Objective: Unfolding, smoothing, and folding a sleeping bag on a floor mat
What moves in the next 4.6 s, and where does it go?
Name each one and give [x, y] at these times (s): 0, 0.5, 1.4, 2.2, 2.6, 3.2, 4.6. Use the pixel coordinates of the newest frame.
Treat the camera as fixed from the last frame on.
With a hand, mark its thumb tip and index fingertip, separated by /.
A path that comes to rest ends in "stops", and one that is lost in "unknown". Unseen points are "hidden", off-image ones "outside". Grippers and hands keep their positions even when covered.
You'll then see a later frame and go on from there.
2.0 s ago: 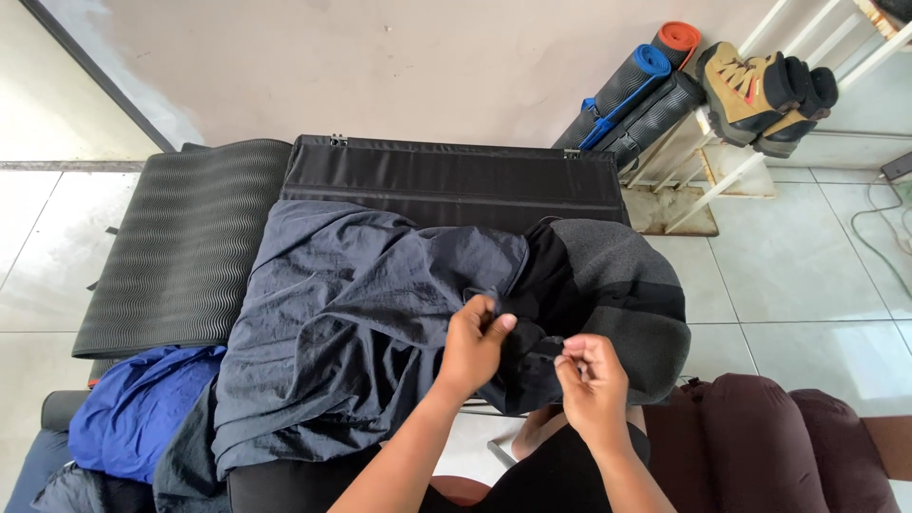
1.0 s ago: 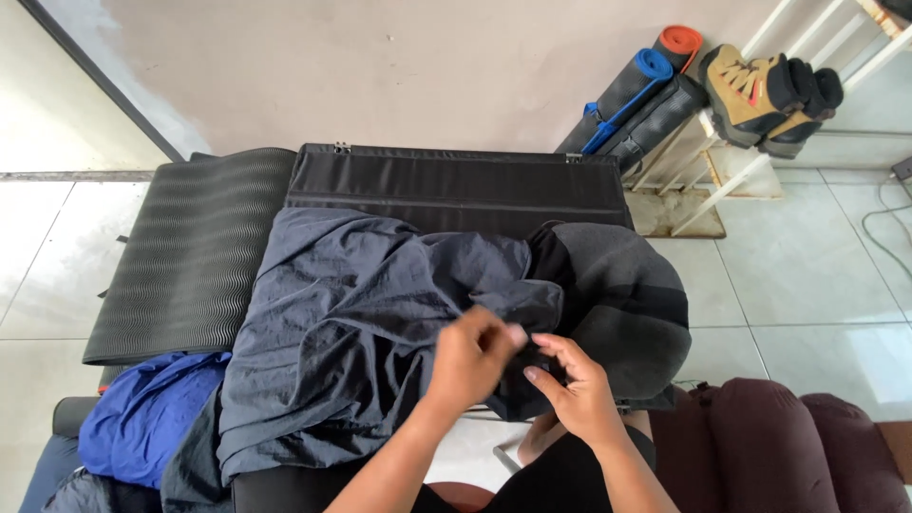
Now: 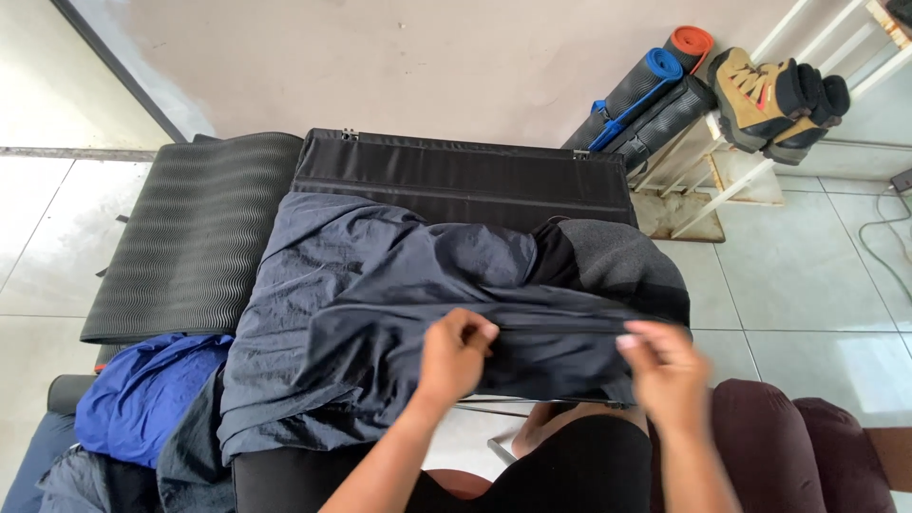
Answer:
navy sleeping bag with black lining: [442, 313] [445, 315] [447, 310] [444, 312] [457, 317] [449, 309] [480, 322]
left hand: [488, 333]/[488, 335] [456, 319]/[453, 329] [397, 319]/[393, 315] [373, 318]/[366, 315] [375, 314]/[374, 324] [410, 327]/[407, 322] [444, 347]/[440, 348]
right hand: [624, 344]/[630, 325] [577, 304]/[586, 280] [709, 300]/[713, 289] [581, 300]/[578, 292] [591, 299]/[596, 277] [498, 318]/[493, 307] [538, 323]/[534, 314]

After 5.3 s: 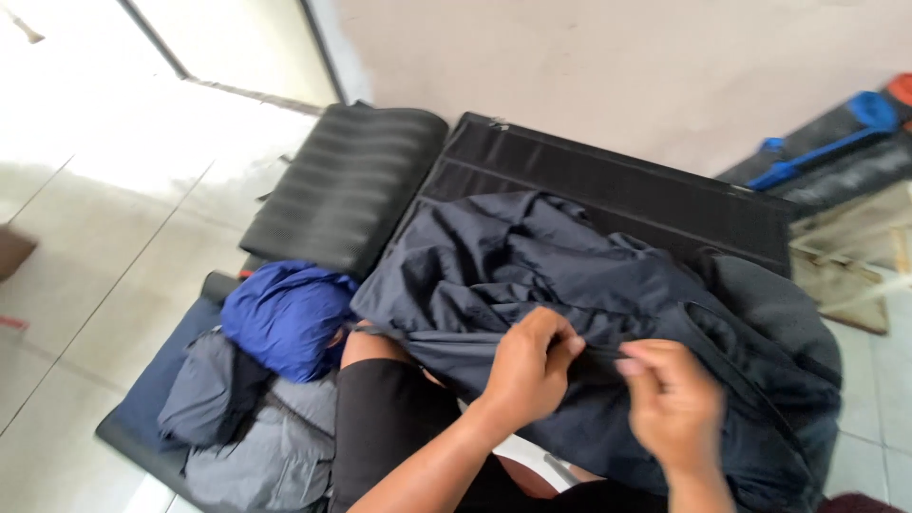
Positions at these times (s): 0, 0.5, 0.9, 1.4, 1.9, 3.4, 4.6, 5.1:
navy sleeping bag with black lining: [584, 342] [599, 342] [601, 348] [605, 333] [599, 334] [564, 336] [567, 324] [562, 342]
left hand: [570, 347]/[567, 345] [401, 282]/[401, 283] [351, 263]/[344, 255] [603, 353]/[594, 325] [545, 363]/[552, 324] [367, 155]/[364, 134] [537, 426]/[547, 433] [563, 297]/[574, 291]
right hand: [630, 365]/[631, 352] [863, 348]/[855, 326] [892, 389]/[905, 365] [617, 372]/[598, 336] [558, 386]/[565, 372] outside/[713, 512] [643, 302]/[650, 291] [719, 498]/[697, 451]

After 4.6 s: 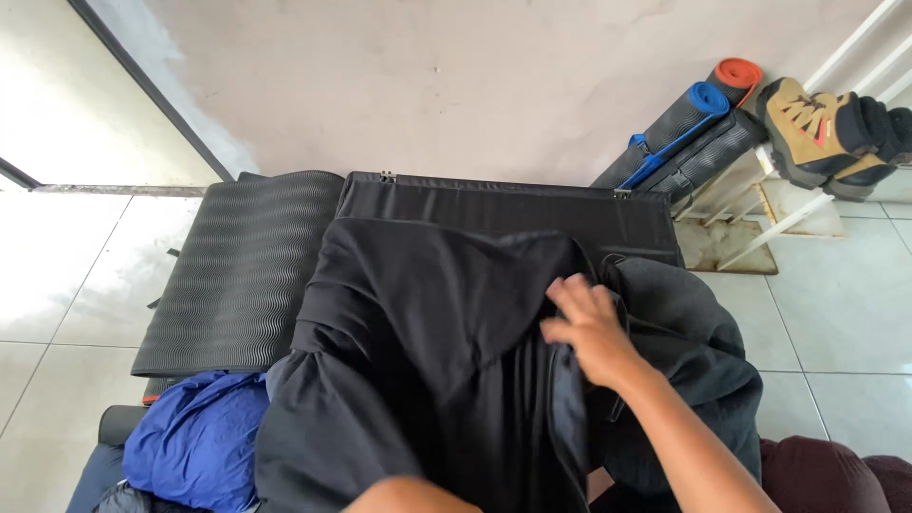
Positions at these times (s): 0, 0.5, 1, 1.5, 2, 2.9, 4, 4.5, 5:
navy sleeping bag with black lining: [484, 370] [492, 374] [498, 388] [510, 347] [517, 266] [494, 322] [488, 330] [488, 328] [479, 334]
left hand: [474, 509]/[491, 503] [482, 326]/[491, 318] [375, 294]/[376, 284] [327, 203]/[326, 178] [414, 137]/[391, 93] [442, 286]/[426, 258] [240, 356]/[236, 354] [381, 321]/[377, 312] [303, 339]/[288, 321]
right hand: [553, 320]/[557, 305] [670, 486]/[641, 444] unknown

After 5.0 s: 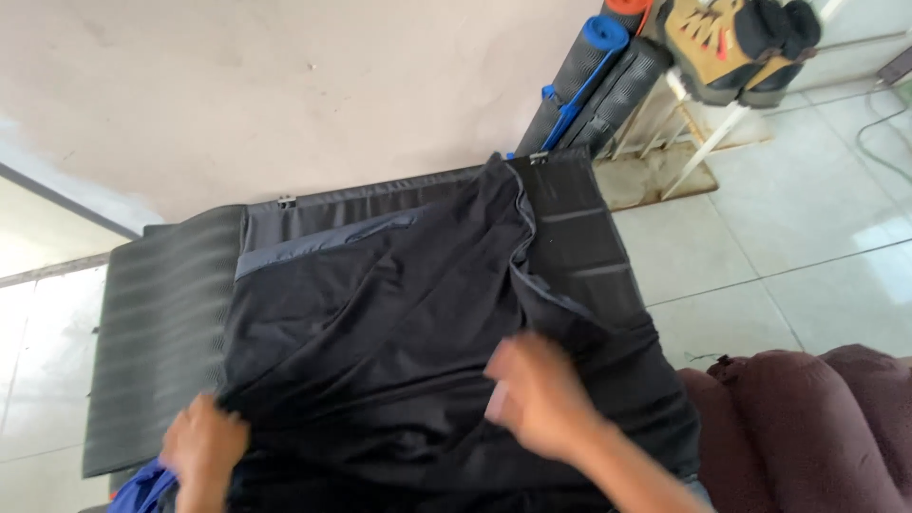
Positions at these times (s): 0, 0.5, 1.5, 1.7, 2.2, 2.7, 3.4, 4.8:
navy sleeping bag with black lining: [420, 363] [424, 350] [419, 324] [414, 329] [412, 328] [409, 333] [416, 353] [438, 360]
left hand: [238, 417]/[218, 401] [453, 353]/[405, 303] [417, 361]/[365, 318] [417, 359]/[365, 316] [418, 354]/[367, 316] [415, 361]/[364, 317] [414, 356]/[371, 319] [421, 287]/[420, 273]
right hand: [508, 396]/[507, 374] [629, 252]/[646, 243] [406, 307]/[390, 276] [499, 198]/[520, 186] [383, 284]/[365, 261] [411, 356]/[399, 322] [522, 310]/[520, 295] [530, 414]/[528, 409]

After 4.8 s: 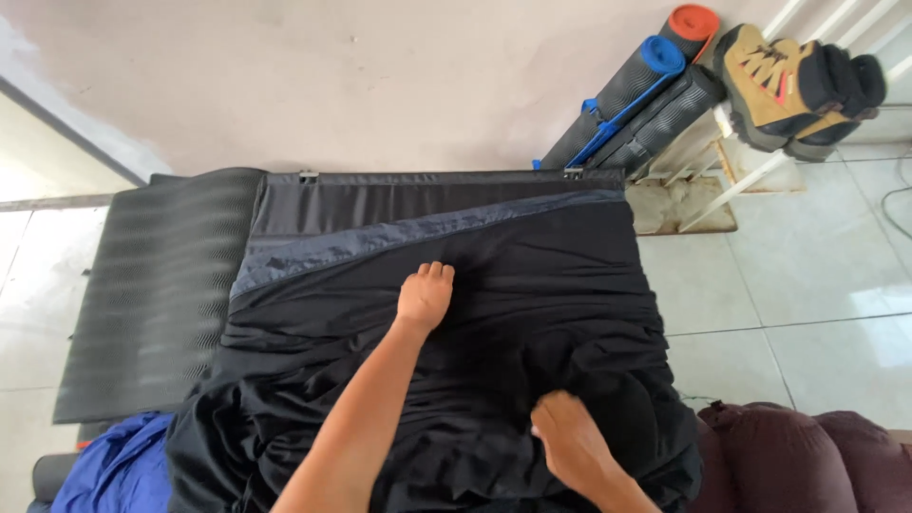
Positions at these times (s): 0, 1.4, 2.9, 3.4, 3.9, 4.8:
navy sleeping bag with black lining: [449, 363] [443, 354] [442, 335] [453, 371] [449, 388] [432, 331]
left hand: [441, 285]/[443, 270] [457, 347]/[406, 294] [467, 354]/[418, 292] [542, 436]/[533, 376] [334, 336]/[318, 311] [410, 261]/[384, 229]
right hand: [537, 435]/[537, 430] [433, 324]/[439, 283] [488, 314]/[487, 291] [607, 359]/[607, 354] [600, 349]/[599, 332] [460, 268]/[451, 235]

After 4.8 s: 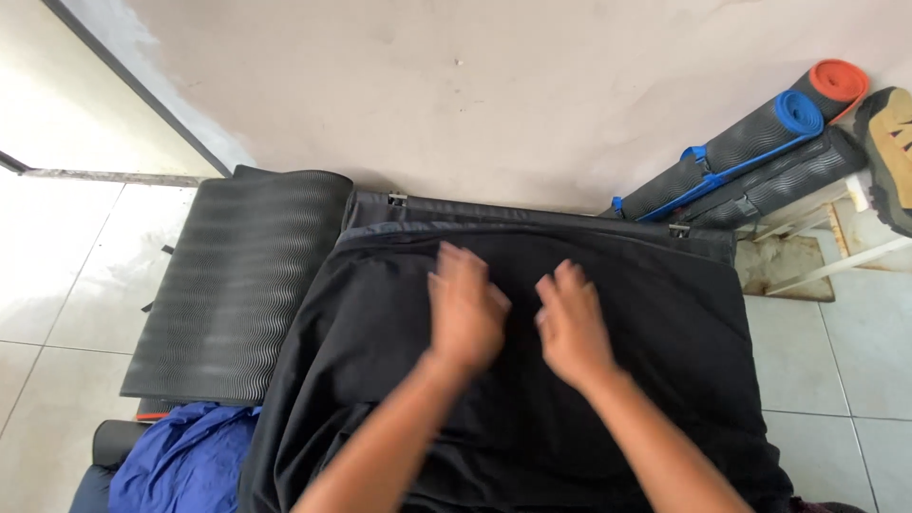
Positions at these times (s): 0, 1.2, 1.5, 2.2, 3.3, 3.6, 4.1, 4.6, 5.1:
navy sleeping bag with black lining: [513, 378] [520, 392] [526, 389] [503, 404] [541, 435] [525, 448] [523, 452] [512, 446] [530, 443]
left hand: [499, 298]/[479, 260] [489, 399]/[441, 339] [490, 398]/[442, 337] [483, 397]/[435, 337] [429, 469]/[437, 407] [382, 323]/[380, 321] [501, 441]/[479, 393] [469, 431]/[439, 387] [445, 417]/[435, 418]
right hand: [551, 314]/[548, 277] [605, 321]/[624, 296] [500, 321]/[503, 313] [680, 398]/[680, 401] [685, 492]/[676, 469] [696, 374]/[690, 355] [507, 495]/[514, 443] [661, 501]/[681, 467] [638, 479]/[646, 477]

